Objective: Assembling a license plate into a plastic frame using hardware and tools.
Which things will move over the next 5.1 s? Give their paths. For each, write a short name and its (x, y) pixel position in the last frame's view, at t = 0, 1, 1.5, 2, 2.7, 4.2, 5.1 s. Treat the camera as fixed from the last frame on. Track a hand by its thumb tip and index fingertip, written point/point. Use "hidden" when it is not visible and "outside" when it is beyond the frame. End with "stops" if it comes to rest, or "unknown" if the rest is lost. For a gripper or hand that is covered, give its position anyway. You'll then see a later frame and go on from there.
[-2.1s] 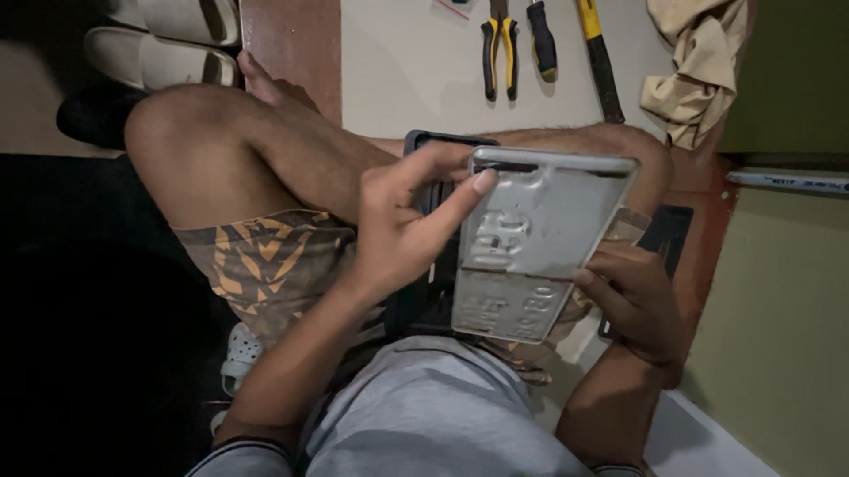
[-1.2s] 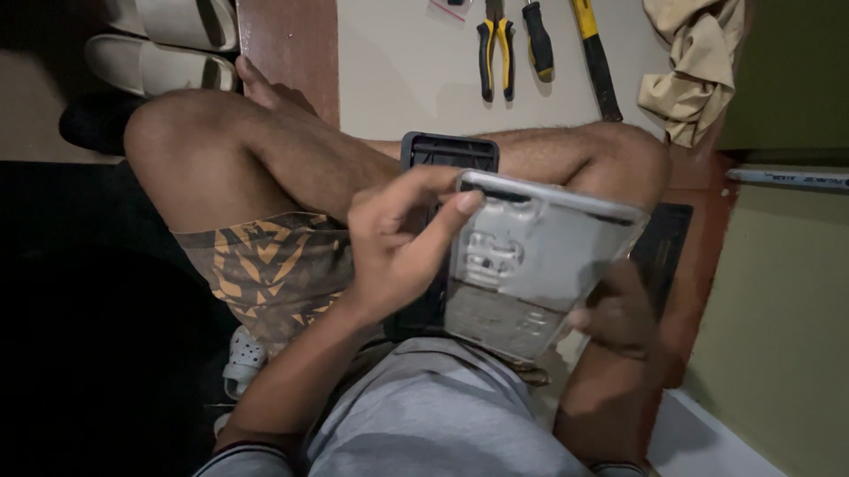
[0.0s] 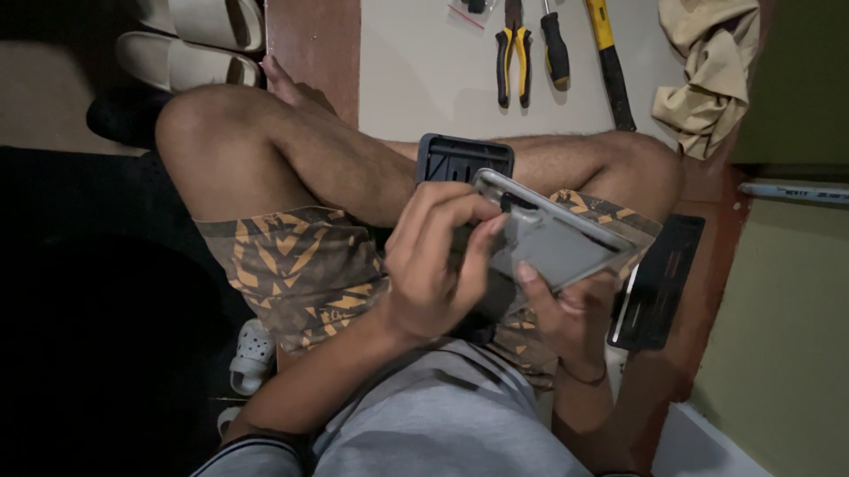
silver embossed license plate: (547, 252) (564, 255) (556, 270) (534, 270) (542, 284) (519, 285) (528, 297)
small black rubber strip: (517, 203) (521, 229) hidden hidden hidden hidden hidden
left hand: (492, 213)/(483, 205) (497, 233)/(491, 218) (504, 234)/(518, 186) (494, 223)/(492, 208) (491, 216)/(479, 208) (467, 209)/(469, 201) (478, 202)/(465, 191)
right hand: (525, 265)/(526, 269) (579, 262)/(569, 268) (555, 280)/(556, 285) (542, 290)/(547, 289) (543, 277)/(548, 288) (508, 269)/(532, 285) (540, 265)/(535, 282)

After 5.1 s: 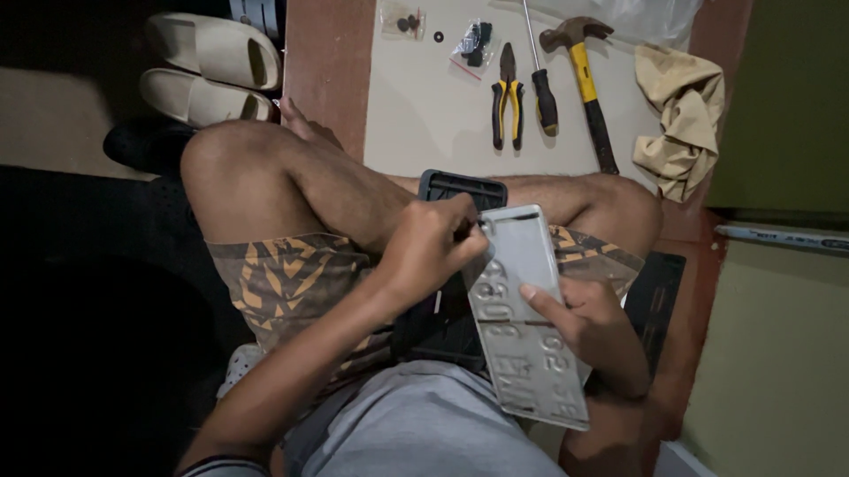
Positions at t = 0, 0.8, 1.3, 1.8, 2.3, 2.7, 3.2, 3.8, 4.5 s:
silver embossed license plate: (525, 318) (604, 267) (588, 273) (579, 284) stops
black plastic plate frame with red reflector: (451, 291) (451, 291) (455, 262) (460, 266) (458, 265) (460, 265) (462, 261) (470, 255) (532, 306)
left hand: (478, 228)/(467, 218) (391, 102)/(388, 89) (433, 276)/(425, 267) (424, 301)/(422, 277) (422, 299)/(418, 270) (421, 297)/(417, 279) (421, 302)/(426, 271) (443, 264)/(440, 248) (451, 358)/(442, 336)
right hand: (536, 288)/(532, 305) (629, 253)/(616, 247) (611, 262)/(599, 258) (602, 272)/(594, 271) (593, 275)/(583, 271) (593, 277)/(585, 272) (589, 278)/(579, 278) (635, 292)/(648, 281) (578, 393)/(589, 345)

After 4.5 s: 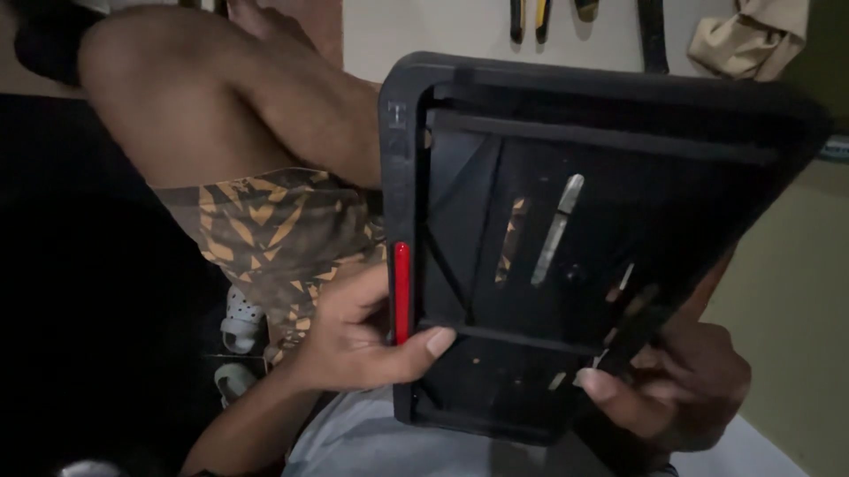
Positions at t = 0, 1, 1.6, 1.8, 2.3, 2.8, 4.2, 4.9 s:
black plastic plate frame with red reflector: (550, 272) (579, 279) (594, 219) (592, 222) (580, 216) (575, 212) (529, 176) (550, 185)
left hand: (442, 332)/(433, 305) (433, 361)/(431, 326) (415, 321)/(348, 238) (426, 303)/(430, 284) (411, 307)/(413, 278) (420, 294)/(413, 277) (481, 308)/(471, 300) (497, 326)/(481, 319)
right hand: (595, 360)/(616, 304) (602, 361)/(641, 324) (607, 391)/(632, 385) (582, 321)/(609, 323) (582, 334)/(611, 341) (578, 333)/(617, 315) (525, 304)/(552, 269) (510, 315)/(531, 295)

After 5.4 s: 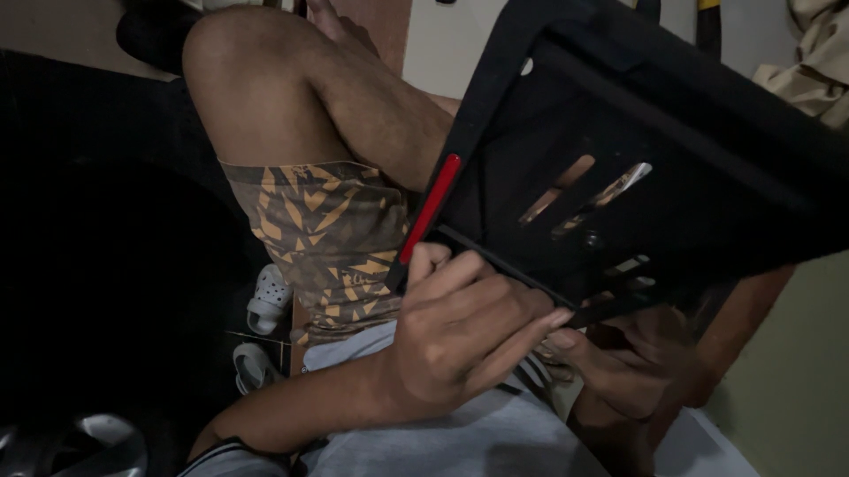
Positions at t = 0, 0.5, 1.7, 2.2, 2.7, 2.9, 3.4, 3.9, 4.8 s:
black plastic plate frame with red reflector: (610, 192) (609, 185) (595, 232) (591, 226) (597, 214) (598, 211) (595, 205) (598, 199) (592, 193)
left hand: (558, 319)/(551, 305) (551, 318)/(551, 305) (545, 357)/(545, 352) (550, 356)/(548, 344) (545, 349)/(551, 339) (548, 350)/(550, 338) (542, 342)/(543, 339) (544, 344)/(554, 332) (547, 340)/(550, 333)
right hand: (569, 330)/(588, 316) (573, 327)/(585, 327) (554, 365)/(571, 325) (551, 360)/(547, 351) (556, 366)/(563, 344) (557, 362)/(570, 336) (556, 362)/(570, 338) (562, 358)/(571, 340) (555, 357)/(580, 330)

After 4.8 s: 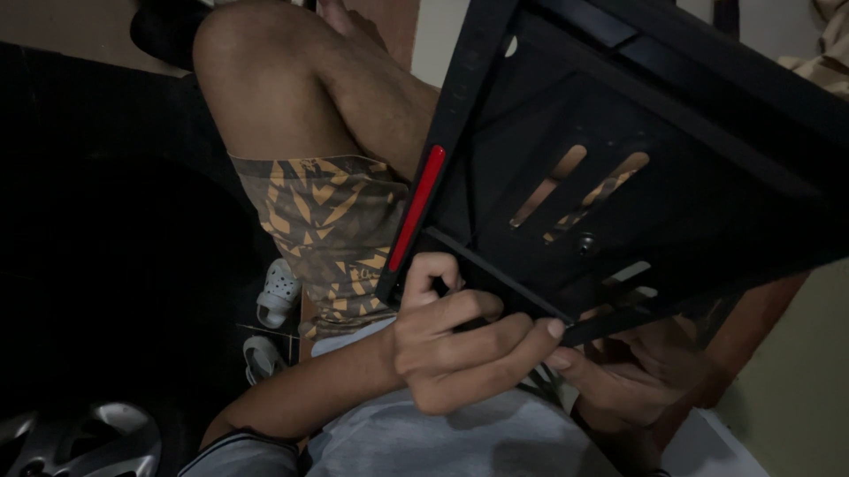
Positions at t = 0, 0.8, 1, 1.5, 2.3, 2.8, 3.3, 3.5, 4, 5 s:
silver embossed license plate: hidden hidden (725, 246) (725, 246) (708, 256) (732, 277) (687, 278) (663, 283) (636, 274) (640, 263)
black plastic plate frame with red reflector: (604, 189) (607, 183) (581, 174) (494, 177) (534, 174) stops
left hand: (553, 338)/(556, 331) (551, 331)/(559, 316) (550, 319)/(563, 295) (507, 229)/(523, 191) (593, 222)/(600, 198) (661, 217)/(676, 187) (618, 228)/(634, 181) (598, 227)/(604, 195) (585, 191)/(564, 190) (555, 176)/(530, 127)
right hand: (564, 356)/(590, 330) (567, 339)/(577, 326) (544, 314)/(573, 315) (518, 234)/(527, 191) (695, 248)/(715, 234) (663, 300)/(686, 294) (640, 301)/(658, 287) (632, 300)/(649, 276) (626, 277)/(648, 254) (672, 260)/(693, 238)

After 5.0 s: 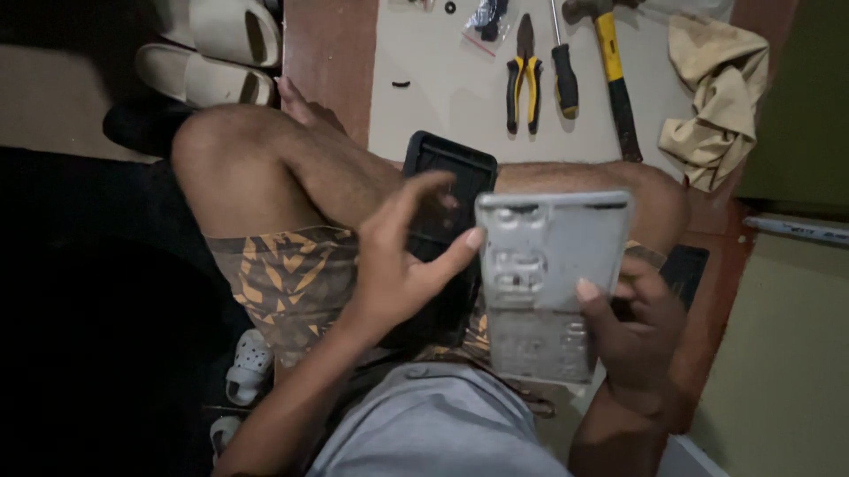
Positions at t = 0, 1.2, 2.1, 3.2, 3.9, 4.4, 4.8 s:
silver embossed license plate: (547, 289) (460, 222) (456, 249) (520, 286) (539, 277) (507, 277) (491, 282)
yellow and black pliers: (524, 73) (528, 67) (564, 264) (609, 309) (602, 310) (572, 297) (528, 312)
left hand: (472, 226)/(447, 190) (427, 209)/(425, 229) (446, 224)/(435, 238) (496, 298)/(494, 288) (503, 294)/(498, 288) (482, 267)/(473, 272) (472, 270)/(460, 276)
right hand: (586, 285)/(599, 265) (505, 92)/(543, 55) (567, 296)/(542, 247) (628, 342)/(623, 341) (603, 329)/(619, 354) (561, 303)/(571, 341) (531, 305)/(505, 331)

